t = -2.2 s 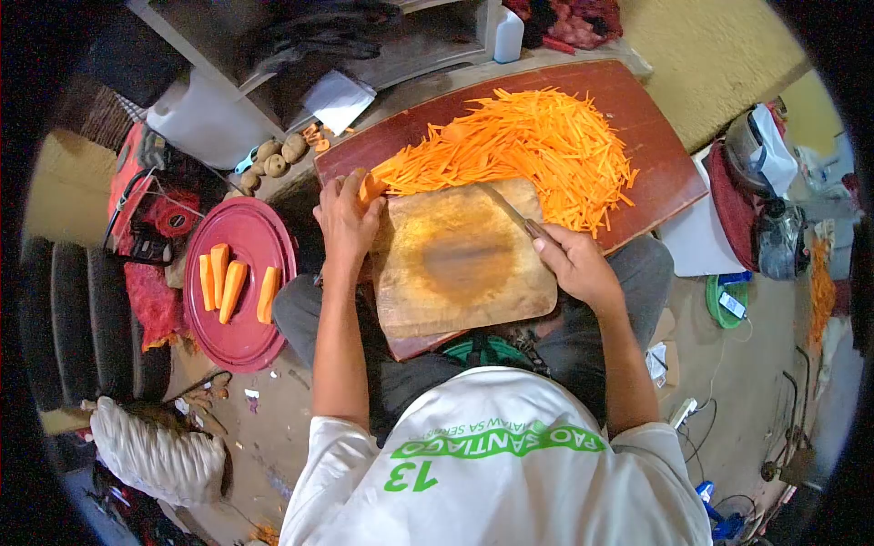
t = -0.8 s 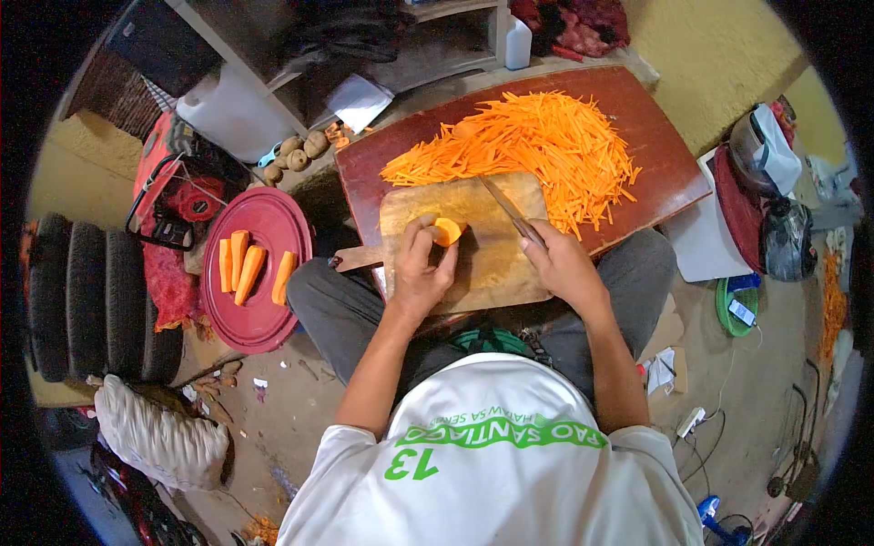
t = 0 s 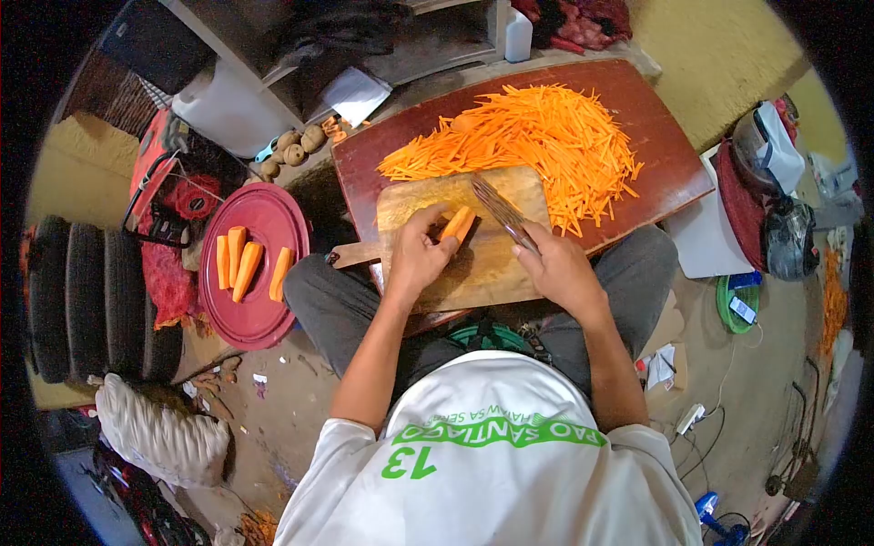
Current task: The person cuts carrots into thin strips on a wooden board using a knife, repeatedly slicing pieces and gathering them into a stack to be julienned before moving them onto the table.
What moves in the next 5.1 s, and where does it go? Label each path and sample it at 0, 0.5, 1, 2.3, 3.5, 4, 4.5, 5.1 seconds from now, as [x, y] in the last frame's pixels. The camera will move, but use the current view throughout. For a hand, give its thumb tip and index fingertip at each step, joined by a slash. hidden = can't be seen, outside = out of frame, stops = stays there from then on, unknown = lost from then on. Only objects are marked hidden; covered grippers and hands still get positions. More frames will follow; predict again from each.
kitchen knife: [508, 218] [505, 226] [496, 226] [502, 229] [471, 252] [470, 233] [467, 245] [462, 238]
peeled carrot piece: [457, 225] [452, 238] stops
left hand: [451, 235]/[444, 201] [453, 246]/[449, 222] [464, 247]/[454, 223] [451, 246]/[445, 234] [452, 263]/[452, 239] [446, 256]/[448, 236] stops
right hand: [516, 250]/[523, 230] [512, 271]/[519, 245] [517, 277]/[511, 250] [525, 271]/[524, 234] [499, 297]/[494, 261] [489, 260]/[483, 232] [499, 289]/[492, 247] [488, 271]/[481, 239]

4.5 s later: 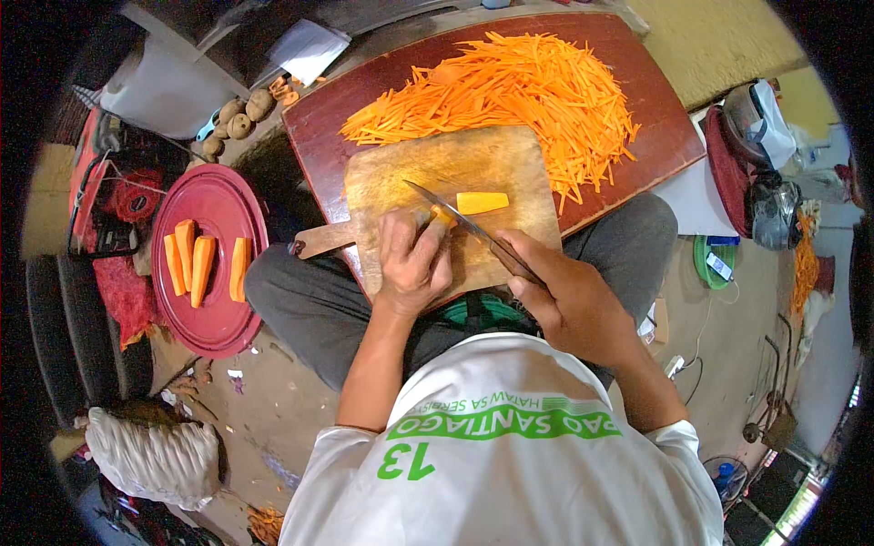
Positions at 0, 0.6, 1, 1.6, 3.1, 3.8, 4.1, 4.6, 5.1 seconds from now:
kitchen knife: [474, 231] [459, 216] [458, 200] [459, 230] [468, 227] [460, 233] [459, 237] [485, 220] [509, 211]
peeled carrot piece: [442, 214] [440, 215] [441, 220] [439, 224] [437, 221] [435, 223] [438, 214] [452, 201] [453, 195]
left hand: [442, 240]/[445, 222] [438, 235]/[440, 217] [440, 234]/[441, 220] [438, 245]/[439, 228] [437, 237]/[435, 226] [436, 237]/[432, 232] [435, 242]/[431, 232] [436, 235]/[432, 224] [443, 227]/[429, 199]
right hand: [517, 284]/[505, 232] [493, 255]/[481, 216] [491, 227]/[475, 195] [495, 278]/[482, 228] [501, 261]/[490, 226] [499, 280]/[490, 233] [487, 275]/[481, 242] [519, 257]/[501, 224] [539, 259]/[533, 225]

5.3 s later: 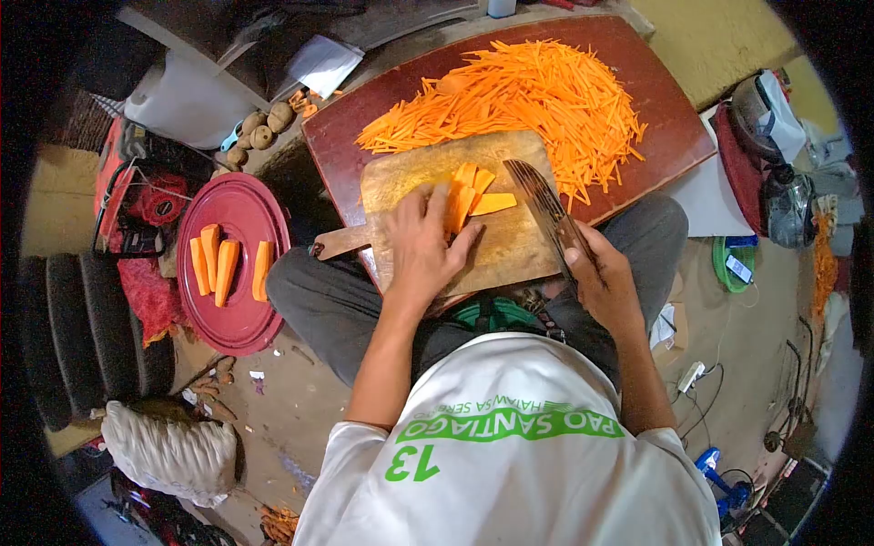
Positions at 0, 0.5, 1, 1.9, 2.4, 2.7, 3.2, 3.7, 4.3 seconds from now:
kitchen knife: [549, 212] [540, 217] [534, 253] [527, 226] [540, 234] [531, 236] [525, 251] [515, 237] [507, 243]
peeled carrot piece: [463, 195] [463, 176] [436, 162] [428, 172] stops
flat carrot slice: [494, 203] [494, 203] [475, 218] [486, 220] [476, 238] [480, 233] [490, 230] stops
left hand: [469, 222]/[448, 183] [455, 202]/[453, 169] [440, 185]/[426, 154] [476, 237]/[481, 209] [475, 259]/[481, 234] [476, 251]/[478, 230] [487, 257]/[490, 233] stops
right hand: [569, 250]/[568, 223] [560, 253]/[556, 220] [563, 289]/[555, 254] [546, 255]/[534, 228] [563, 270]/[558, 243] [554, 273]/[548, 242] [553, 297]/[548, 257] [538, 282]/[532, 243] [533, 289]/[526, 252]

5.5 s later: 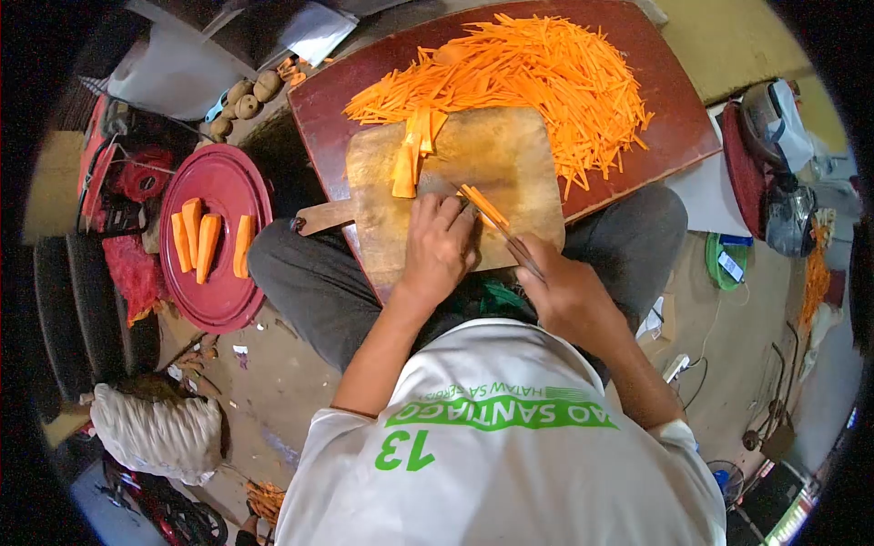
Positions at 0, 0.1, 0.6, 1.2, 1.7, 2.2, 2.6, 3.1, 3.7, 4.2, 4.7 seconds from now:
kitchen knife: [503, 235] [481, 209] [486, 215] [496, 230] [514, 223] [559, 139] [540, 188] [524, 219] [513, 236] [489, 211] [493, 213]
flat carrot slice: hidden hidden hidden hidden hidden [409, 169] [389, 150] [485, 203] [484, 212] [473, 201] [477, 202]
left hand: [469, 241]/[475, 210] [467, 242]/[473, 212] [466, 237]/[470, 213] [466, 241]/[468, 217] [455, 218]/[455, 208] [429, 190]/[419, 169] [400, 169]/[387, 143] [472, 204]/[458, 179] [474, 231]/[476, 214] stops
right hand: [525, 276]/[520, 239] [510, 254]/[503, 217] [507, 249]/[501, 215] [522, 270]/[514, 240] [546, 260]/[540, 232] [584, 175]/[578, 150] [569, 235]/[565, 208] [545, 259]/[539, 228] [530, 279]/[529, 242] [509, 252]/[508, 221] [516, 254]/[509, 216]

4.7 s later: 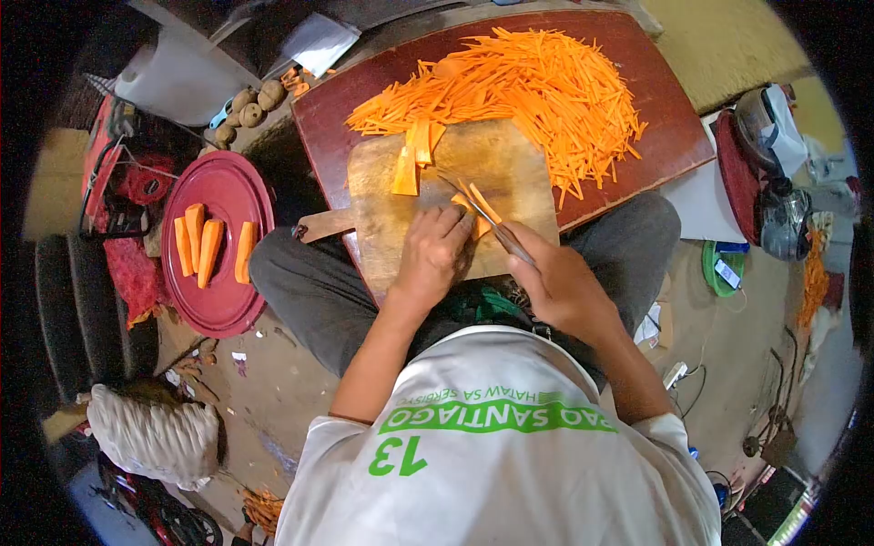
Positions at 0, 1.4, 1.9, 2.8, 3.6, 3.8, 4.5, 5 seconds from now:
kitchen knife: [489, 221] [490, 234] [480, 229] [470, 213] [474, 236] [480, 240] [494, 254] [548, 137]
left hand: [469, 238]/[471, 222] [462, 247]/[467, 225] [462, 250]/[465, 228] [464, 251]/[463, 232] [465, 248]/[465, 235] [464, 249]/[465, 234] [442, 229]/[440, 231] [448, 228]/[443, 228]
right hand: [511, 260]/[504, 224] [514, 271]/[507, 238] [499, 263]/[492, 226] [493, 251]/[487, 218] [494, 278]/[490, 247] [496, 280]/[492, 242] [530, 294]/[524, 259] [570, 162]/[560, 140]

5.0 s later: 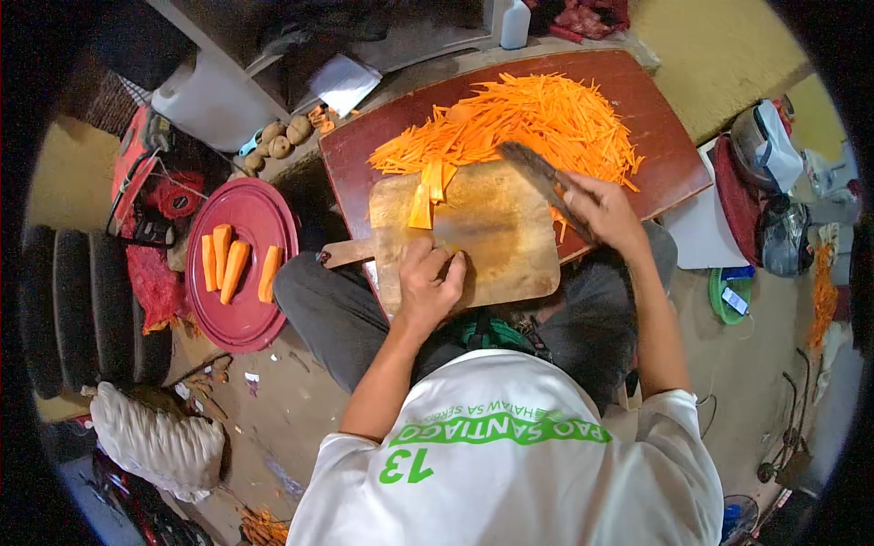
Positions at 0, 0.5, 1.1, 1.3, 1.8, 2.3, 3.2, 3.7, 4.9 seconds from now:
kitchen knife: [546, 175] [562, 188] [512, 246] [507, 251] [515, 279] [507, 261] [501, 262] [507, 274] [494, 264]
flat carrot slice: [421, 207] [423, 209] [474, 254] [474, 254] [482, 253] stops
left hand: [457, 258]/[453, 257] [439, 214]/[428, 195] [478, 259]/[469, 235] [478, 280]/[476, 257] [485, 275]/[490, 257] [476, 278]/[484, 256] [477, 278]/[485, 258] [478, 278]/[482, 260] [474, 278]/[477, 261]
right hand: [566, 196]/[558, 177] [586, 219]/[581, 198] [529, 274]/[525, 243] [521, 281]/[518, 249] [531, 318]/[530, 280] [527, 294]/[522, 265] [527, 300]/[522, 271] [526, 310]/[524, 288] [523, 302]/[519, 279]

